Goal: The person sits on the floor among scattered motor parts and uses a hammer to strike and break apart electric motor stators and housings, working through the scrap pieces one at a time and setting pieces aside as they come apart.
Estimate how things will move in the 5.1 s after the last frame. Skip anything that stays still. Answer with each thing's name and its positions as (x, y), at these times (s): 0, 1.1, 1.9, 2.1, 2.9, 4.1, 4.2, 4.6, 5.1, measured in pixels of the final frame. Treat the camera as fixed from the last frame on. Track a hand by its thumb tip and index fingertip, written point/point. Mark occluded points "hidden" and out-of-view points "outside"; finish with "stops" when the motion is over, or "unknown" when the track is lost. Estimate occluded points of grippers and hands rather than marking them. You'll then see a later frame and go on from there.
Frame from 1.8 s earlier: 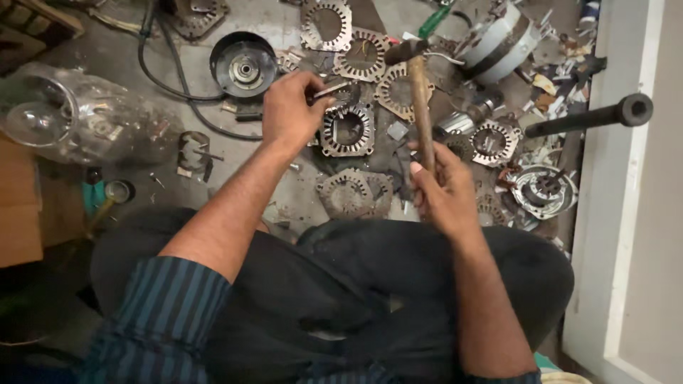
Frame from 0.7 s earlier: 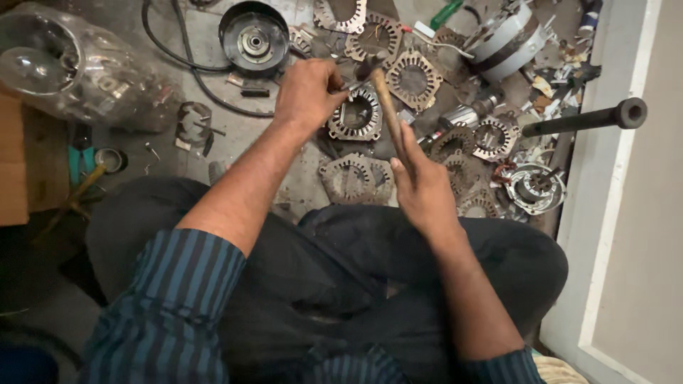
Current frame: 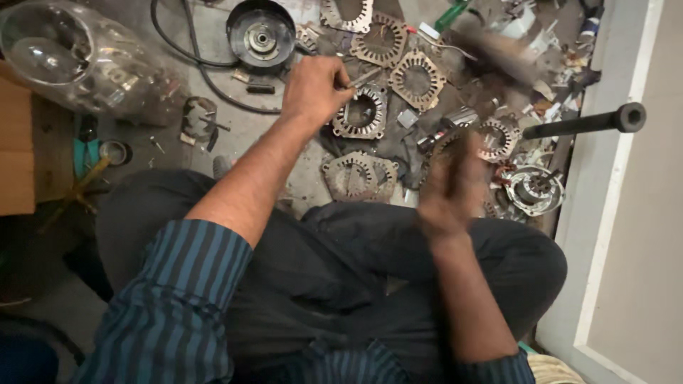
wooden-handled hammer: (482, 107) (431, 63) (525, 48) (472, 43) (495, 21) (469, 16) (479, 10) (484, 5) outside
small dark laminated motor core: (362, 79) (375, 15) (388, 21) (388, 19) outside outside outside outside outside
left hand: (351, 92)/(343, 85) (367, 31)/(358, 23) (377, 35)/(371, 27) (383, 27)/(376, 17) (393, 0)/outside (376, 5)/outside outside outside outside
right hand: (440, 162)/(470, 139) (435, 108)/(445, 95) (471, 92)/(476, 91) (462, 93)/(466, 97) (474, 80)/(469, 81) (457, 89)/(458, 67) (462, 81)/(464, 57) (458, 60)/(457, 45) (427, 49)/(426, 37)

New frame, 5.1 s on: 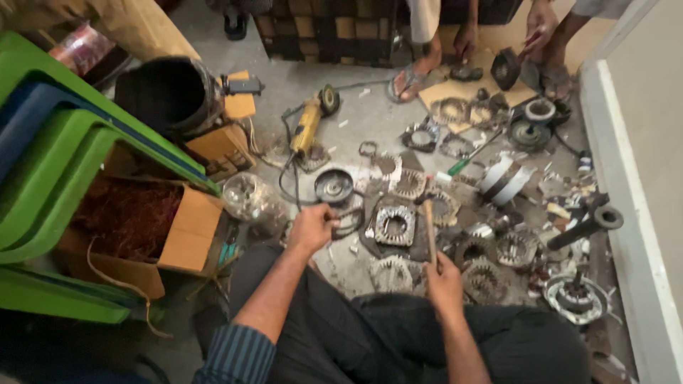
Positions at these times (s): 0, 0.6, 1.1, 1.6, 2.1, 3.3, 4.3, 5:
wooden-handled hammer: (430, 230) (415, 228) (414, 228) (412, 220) (416, 220) (417, 228) (433, 228) (441, 234)
small dark laminated motor core: (346, 222) (355, 225) (350, 224) (349, 225) (353, 217) (353, 221) (371, 209) (404, 211)
left hand: (338, 225)/(331, 219) (350, 225)/(342, 220) (356, 223)/(351, 213) (354, 209)/(360, 208) (350, 210)/(363, 198) (349, 224)/(357, 212) (367, 211)/(362, 205) (401, 214)/(398, 208)
right hand: (425, 262)/(427, 253) (415, 256)/(420, 249) (414, 254)/(420, 249) (413, 249)/(418, 242) (415, 246)/(419, 240) (418, 257)/(421, 251) (429, 256)/(430, 247) (436, 268)/(436, 258)

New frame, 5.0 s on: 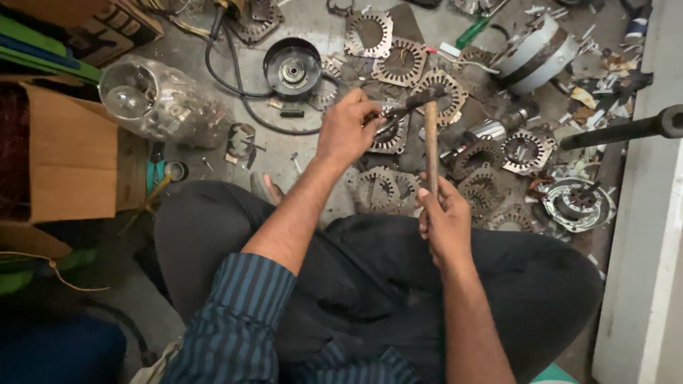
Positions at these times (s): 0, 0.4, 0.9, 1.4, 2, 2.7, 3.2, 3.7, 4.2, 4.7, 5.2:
wooden-handled hammer: (431, 147) (433, 141) (510, 161) (516, 158) (504, 177) (462, 147) (432, 158) (488, 175) (469, 147) (475, 159) (446, 160)
small dark laminated motor core: (386, 116) (390, 111) (389, 114) (393, 116) (397, 119) (391, 123) (391, 120) (390, 121) (399, 123) (404, 114) (403, 118)
left hand: (383, 120)/(379, 112) (385, 123)/(381, 109) (379, 122)/(375, 117) (383, 124)/(379, 117) (381, 130)/(376, 125) (382, 135)/(376, 126) (381, 134)/(378, 127) (392, 128)/(387, 121) (396, 132)/(392, 121) (398, 124)/(393, 116) (394, 125)/(391, 119)
right hand: (422, 191)/(422, 176) (424, 187)/(424, 171) (466, 214)/(469, 186) (475, 212)/(477, 187) (458, 213)/(469, 197) (446, 200)/(446, 182) (430, 198)/(443, 177) (464, 214)/(481, 191) (453, 191)/(457, 174) (457, 193)/(460, 183) (436, 195)/(433, 193)

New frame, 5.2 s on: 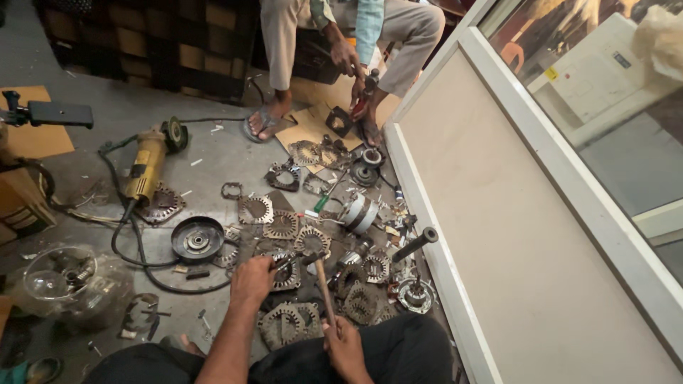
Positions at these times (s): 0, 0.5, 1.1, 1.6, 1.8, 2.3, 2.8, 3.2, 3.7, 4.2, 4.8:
wooden-handled hammer: (324, 290) (325, 291) (394, 293) (391, 295) (309, 296) (418, 306) (402, 303) (335, 288) (320, 293) (325, 294) (361, 291)
small dark laminated motor core: (282, 263) (282, 268) (278, 277) (278, 279) (280, 275) (276, 279) (278, 279) (277, 280) (274, 277) (274, 277) (285, 266)
left hand: (275, 271)/(271, 266) (273, 274)/(272, 270) (271, 281)/(269, 277) (272, 286)/(269, 282) (272, 286)/(270, 282) (269, 286)/(266, 282) (269, 288)/(269, 283) (270, 286)/(268, 280) (268, 288)/(266, 282) (267, 290)/(266, 283) (281, 270)/(279, 261)
right hand: (326, 324)/(323, 324) (326, 328)/(324, 330) (368, 343)/(360, 337) (365, 348)/(358, 339) (324, 330)/(328, 326) (373, 359)/(366, 341) (365, 348)/(360, 341) (340, 334)/(340, 334) (330, 342)/(332, 340) (327, 331)/(330, 339) (351, 310)/(351, 329)

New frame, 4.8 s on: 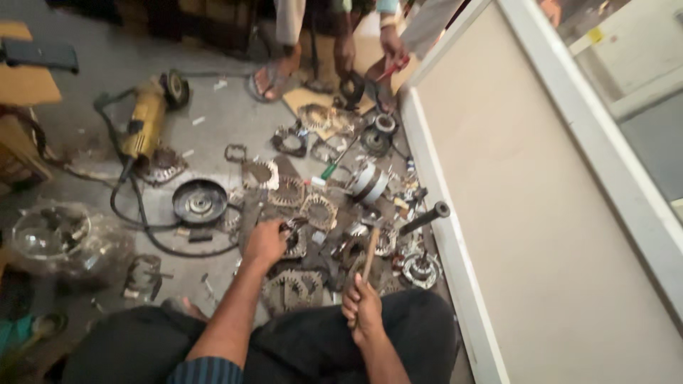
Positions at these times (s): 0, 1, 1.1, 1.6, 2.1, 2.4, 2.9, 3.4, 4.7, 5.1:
wooden-handled hammer: (369, 256) (360, 262) (358, 262) (356, 264) (355, 265) (354, 264) (351, 265) (343, 262) (360, 269) (371, 269)
small dark laminated motor core: (291, 227) (290, 217) (291, 217) (286, 218) (284, 240) (289, 232) (284, 235) stops
left hand: (288, 232)/(285, 222) (294, 222)/(292, 215) (294, 222)/(291, 215) (289, 229)/(284, 223) (292, 231)/(287, 235) (284, 236)/(284, 231) (269, 241)/(273, 237) (279, 246)/(276, 236) (277, 244)/(277, 237) (274, 245)/(276, 237)
right hand: (358, 274)/(357, 293) (350, 281)/(351, 295) (348, 282)/(350, 295) (346, 285)/(349, 298) (344, 287)/(346, 298) (344, 286)/(345, 299) (340, 287)/(342, 299) (332, 288)/(335, 299) (333, 302)/(332, 306) (338, 304)/(334, 303)

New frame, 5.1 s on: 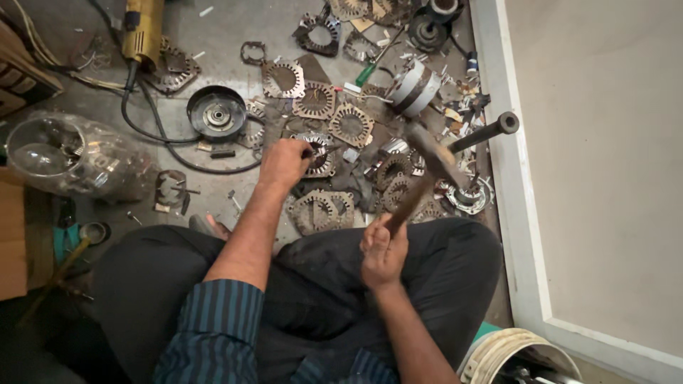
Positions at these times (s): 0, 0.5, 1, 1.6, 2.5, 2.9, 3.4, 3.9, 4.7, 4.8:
wooden-handled hammer: (416, 192) (377, 173) (400, 163) (391, 124) (376, 130) (372, 159) (380, 172) (370, 178) (436, 202) (402, 193)
left hand: (308, 159)/(310, 152) (332, 164)/(315, 155) (324, 140)/(326, 136) (306, 177)/(306, 160) (306, 165)/(305, 157) (317, 164)/(311, 163) (319, 166)/(310, 167) stops
right hand: (377, 228)/(372, 225) (369, 211)/(364, 219) (383, 192)/(377, 209) (376, 162)/(376, 178) (371, 166)/(370, 180) (372, 196)/(370, 205) (371, 215)/(382, 194) (370, 228)/(379, 207) (390, 241)/(395, 217) (372, 239)/(377, 220)

